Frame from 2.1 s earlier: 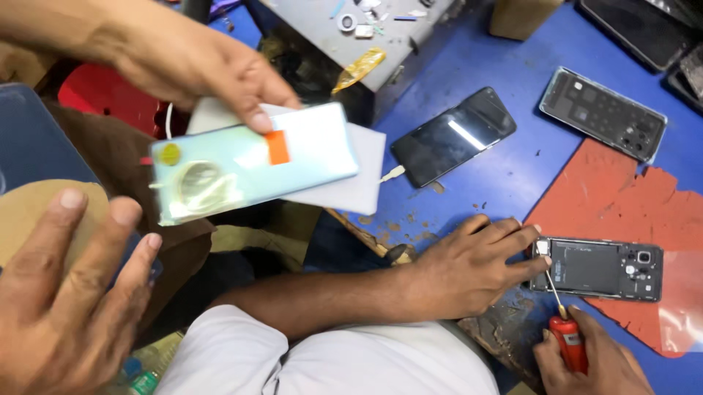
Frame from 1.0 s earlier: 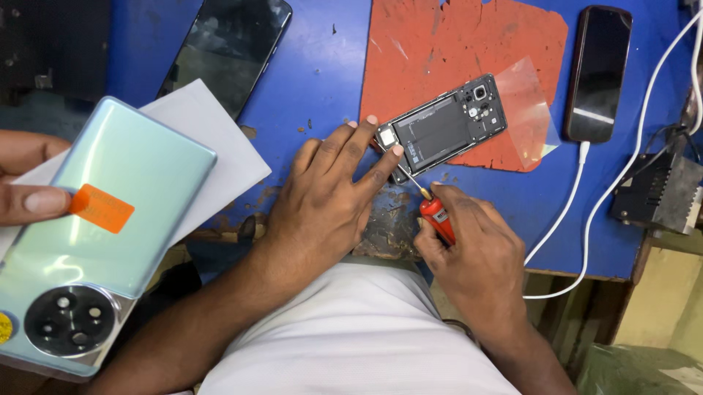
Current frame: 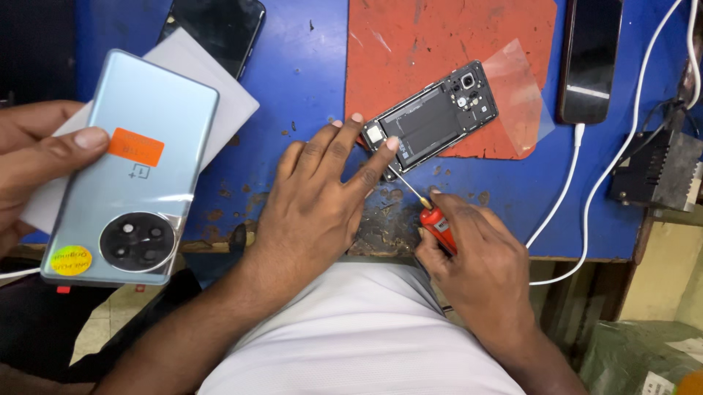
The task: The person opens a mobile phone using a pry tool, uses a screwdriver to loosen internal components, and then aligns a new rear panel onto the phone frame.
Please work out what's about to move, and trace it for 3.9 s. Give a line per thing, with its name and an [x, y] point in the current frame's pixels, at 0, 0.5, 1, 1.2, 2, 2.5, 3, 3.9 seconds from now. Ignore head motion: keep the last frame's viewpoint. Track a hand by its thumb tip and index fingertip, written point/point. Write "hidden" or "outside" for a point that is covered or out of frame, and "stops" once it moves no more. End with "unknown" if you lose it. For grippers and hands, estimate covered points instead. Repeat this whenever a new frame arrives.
red electric pry tool: [437, 227] [555, 195] [586, 191] [591, 210] stops
opened phone with exposed internals: [429, 121] [451, 133] [505, 138] [511, 151] [424, 129] [417, 137] [420, 138] [452, 183]
light blue rear panel with black inner side: [132, 167] [132, 167] [132, 167] [132, 167] [132, 167] [132, 167] [132, 167] outside
left hand: [362, 192]/[386, 145] [393, 193]/[396, 114] [408, 192]/[410, 119] [420, 198]/[410, 134] [324, 258]/[335, 241] [308, 266]/[318, 252] [300, 237]/[317, 207] [209, 42]/[203, 54]
right hand: [423, 232]/[438, 196] [524, 187]/[556, 166] [541, 181]/[585, 157] [483, 199]/[504, 176] [484, 122]/[496, 82] [446, 161]/[469, 77] [443, 157]/[463, 80] [432, 179]/[438, 129]

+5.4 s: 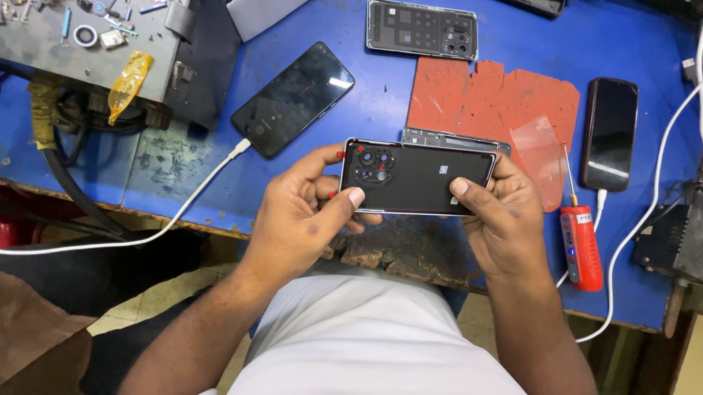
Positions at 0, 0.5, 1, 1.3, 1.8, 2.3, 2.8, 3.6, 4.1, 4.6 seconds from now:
light blue rear panel with black inner side: [417, 179] [408, 178] [406, 178] [400, 175] [390, 170] [394, 173] [395, 173] [395, 176] [499, 202] [495, 170]
left hand: [356, 193]/[358, 148] [349, 182]/[349, 136] [348, 178]/[348, 132] [362, 179]/[349, 128] [362, 164]/[352, 124] [370, 158]/[370, 130] [369, 154]/[370, 123] [374, 153]/[379, 124] [355, 158]/[364, 142] [348, 151]/[355, 158]
right hand: [457, 183]/[462, 156] [448, 191]/[452, 160] [446, 193]/[451, 159] [441, 196]/[450, 165] [423, 207]/[437, 183] [416, 215]/[422, 194] [413, 216]/[419, 194] [440, 206]/[414, 176] [505, 241]/[503, 187] [561, 202]/[477, 161]

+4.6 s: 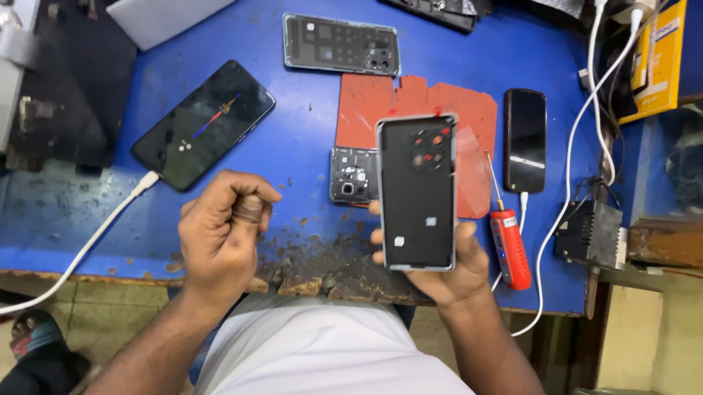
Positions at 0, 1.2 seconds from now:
light blue rear panel with black inner side: [417, 193] [368, 194]
left hand: [262, 190]/[270, 197] [307, 200]/[319, 191]
right hand: [476, 226]/[400, 184] [389, 262]/[383, 203]

